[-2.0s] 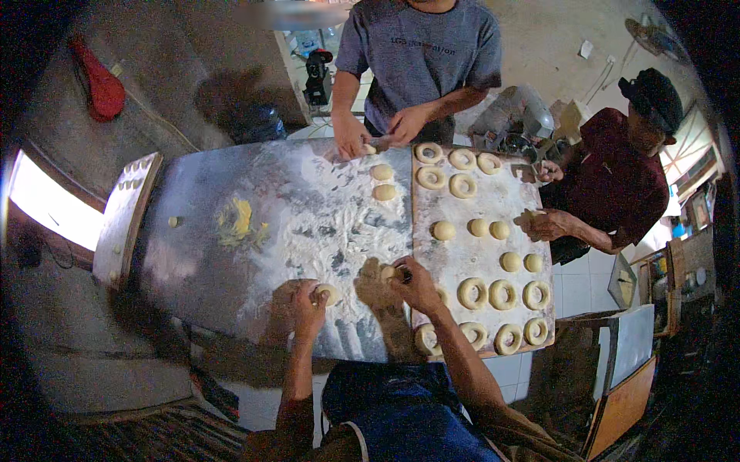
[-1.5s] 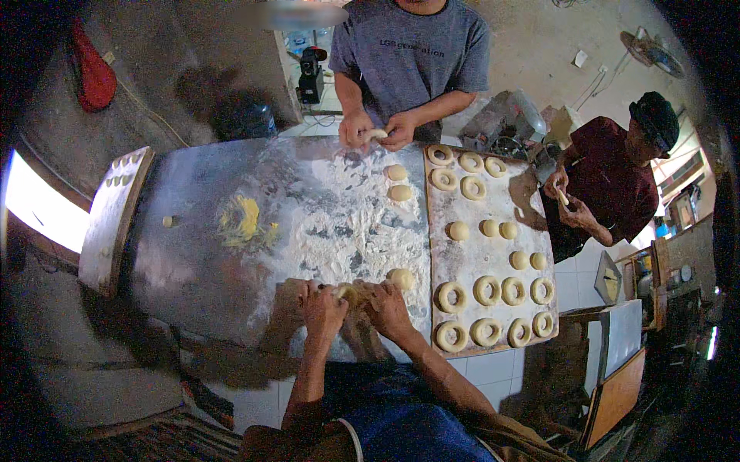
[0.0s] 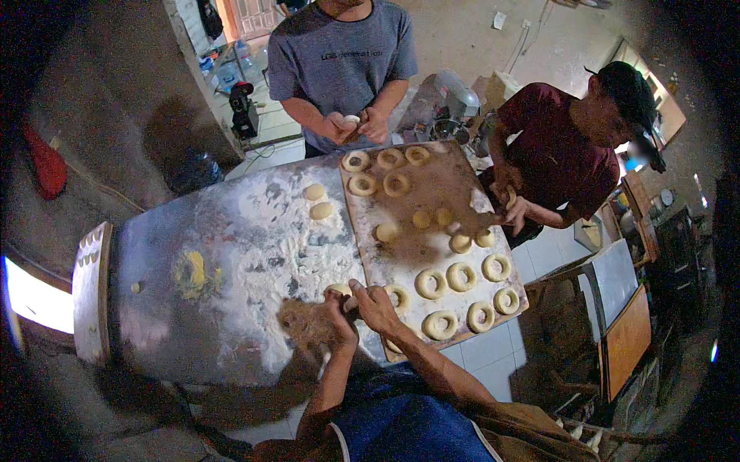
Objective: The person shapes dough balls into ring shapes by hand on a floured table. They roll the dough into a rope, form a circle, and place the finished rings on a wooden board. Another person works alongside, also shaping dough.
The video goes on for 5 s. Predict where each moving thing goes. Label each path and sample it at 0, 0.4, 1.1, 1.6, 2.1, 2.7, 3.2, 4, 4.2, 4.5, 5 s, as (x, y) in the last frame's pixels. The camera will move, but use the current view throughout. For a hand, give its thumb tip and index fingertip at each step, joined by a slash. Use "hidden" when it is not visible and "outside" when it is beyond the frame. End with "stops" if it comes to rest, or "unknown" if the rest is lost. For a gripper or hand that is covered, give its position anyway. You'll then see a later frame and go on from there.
dough piece: (350, 304) (372, 303) (404, 299) (410, 293) (386, 254) (386, 265) stops
dough piece: (338, 291) (338, 291) (338, 291) (338, 291) (338, 291) (344, 292) (349, 293) (326, 315) (320, 313) hidden hidden
left hand: (332, 291)/(341, 291) (350, 289)/(359, 301) (373, 288)/(386, 292) (391, 280)/(392, 290) (367, 266)/(355, 258) (344, 278)/(333, 275) (354, 298)/(339, 287) (321, 318)/(317, 303) (316, 319)/(313, 303) (311, 297)/(317, 300) (310, 297)/(320, 309)
right hand: (356, 282)/(358, 307) (371, 294)/(378, 310) (409, 289)/(406, 303) (409, 285)/(407, 299) (390, 275)/(396, 253) (409, 287)/(406, 266) (369, 303)/(368, 285) (327, 323)/(318, 289) (330, 293)/(331, 299) (330, 294)/(332, 314) (326, 299)/(334, 319)

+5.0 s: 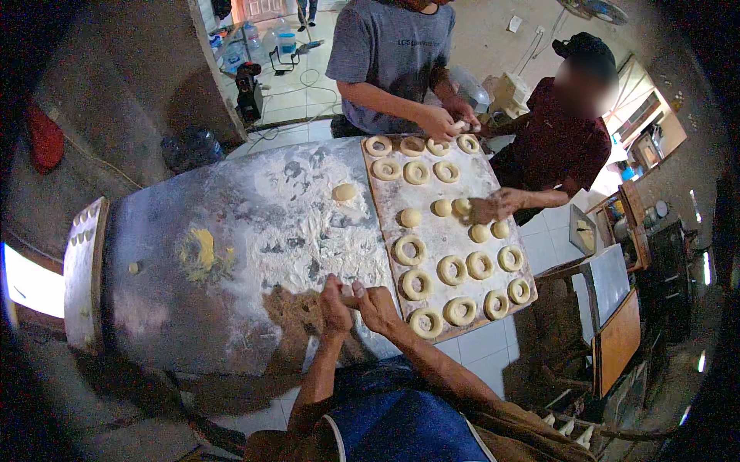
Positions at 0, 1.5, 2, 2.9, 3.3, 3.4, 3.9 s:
dough piece: hidden hidden (445, 260) (436, 237) stops
dough piece: (479, 233) (479, 233) (479, 233) (461, 236) (426, 253) (381, 274) (332, 289)
left hand: (324, 282)/(334, 295) (395, 271)/(405, 276) (420, 242)/(422, 253) (430, 229)/(421, 225) (318, 292)/(313, 290) (292, 310)/(289, 309) (328, 305)/(325, 301)
right hand: (348, 284)/(352, 305) (430, 269)/(437, 289) (455, 246)/(448, 265) (458, 248)/(463, 226) (421, 261)/(422, 240) (384, 281)/(380, 264) (344, 296)/(350, 280)

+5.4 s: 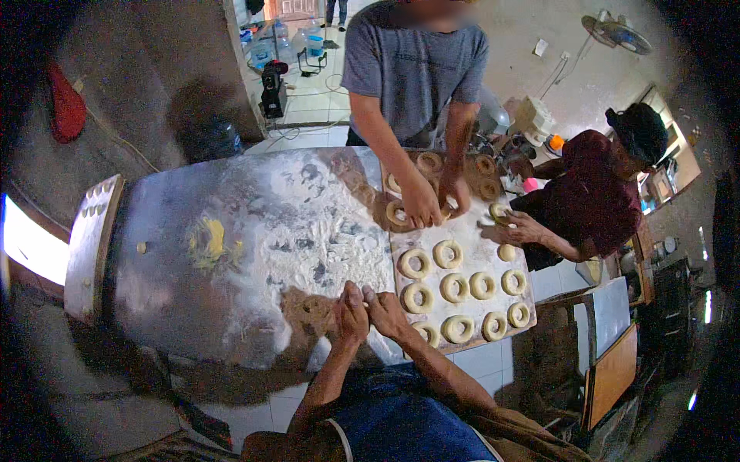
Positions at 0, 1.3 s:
left hand: (353, 287)/(357, 295) (448, 269)/(446, 268)
right hand: (361, 288)/(364, 310) (474, 269)/(464, 287)

